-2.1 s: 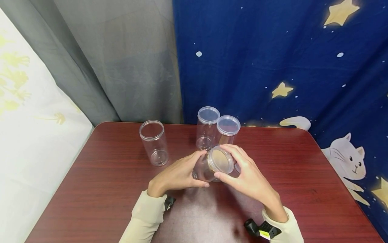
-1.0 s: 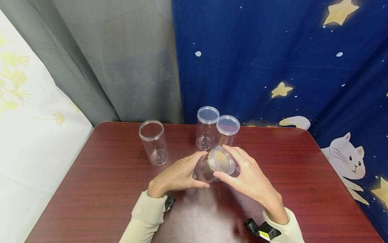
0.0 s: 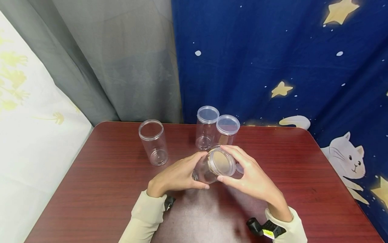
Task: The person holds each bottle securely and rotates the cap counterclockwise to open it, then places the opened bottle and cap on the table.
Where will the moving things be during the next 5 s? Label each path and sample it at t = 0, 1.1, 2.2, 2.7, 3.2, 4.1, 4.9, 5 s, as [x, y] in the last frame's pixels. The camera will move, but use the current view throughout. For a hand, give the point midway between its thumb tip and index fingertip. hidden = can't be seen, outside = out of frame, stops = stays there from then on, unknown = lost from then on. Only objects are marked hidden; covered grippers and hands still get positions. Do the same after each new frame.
clear plastic jar: [208, 168] [208, 168] [207, 167] [203, 162] [202, 160] [200, 160] stops
clear plastic lid: [222, 163] [223, 163] [225, 162] [228, 161] [233, 158] [240, 159] [243, 162] [243, 162]
left hand: [205, 170] [206, 170] [204, 169] [200, 164] [199, 161] stops
right hand: [216, 163] [215, 161] [216, 160] [219, 158] [224, 156] [230, 158] [233, 162] [233, 163]

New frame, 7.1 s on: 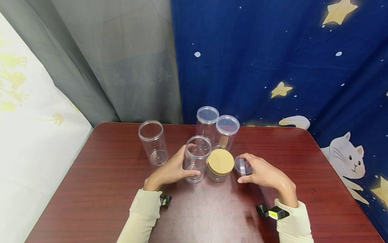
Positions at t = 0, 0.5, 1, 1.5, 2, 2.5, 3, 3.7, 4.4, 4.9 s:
clear plastic lid: [240, 168] [239, 170] [238, 172] [237, 175] [238, 177] [242, 182] [241, 182] [239, 183] stops
left hand: [194, 160] [194, 160] [186, 156] [180, 141] [180, 136] [181, 135] [186, 137] [190, 136] [194, 136] [196, 135]
right hand: [236, 170] [235, 171] [235, 174] [235, 176] [234, 177] [240, 183] [239, 184] [238, 185] stops

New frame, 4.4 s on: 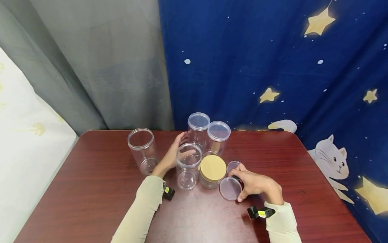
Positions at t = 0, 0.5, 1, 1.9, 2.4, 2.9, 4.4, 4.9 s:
clear plastic jar with lid: [198, 135] [197, 135] [196, 137] [182, 134] [174, 124] [172, 121] [169, 137] [174, 152]
left hand: [186, 142] [187, 140] [188, 142] [179, 139] [173, 130] [171, 127] [164, 144] [167, 161]
right hand: [230, 192] [229, 191] [229, 189] [229, 188] [227, 180] [228, 179] [229, 171] [228, 169]

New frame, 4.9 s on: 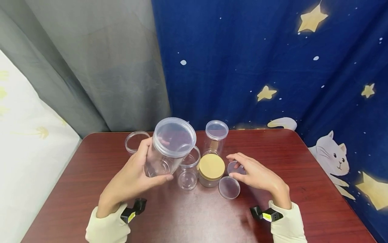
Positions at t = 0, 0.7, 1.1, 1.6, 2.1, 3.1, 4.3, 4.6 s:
clear plastic jar with lid: [168, 150] [185, 187] [189, 187] [195, 188] [192, 188] [191, 184] [193, 190] [194, 190]
left hand: [163, 160] [176, 194] [180, 193] [187, 193] [185, 192] [184, 189] [189, 194] [190, 194]
right hand: [226, 167] [225, 168] [222, 168] [220, 174] [217, 179] [207, 178] [202, 179] [204, 181]

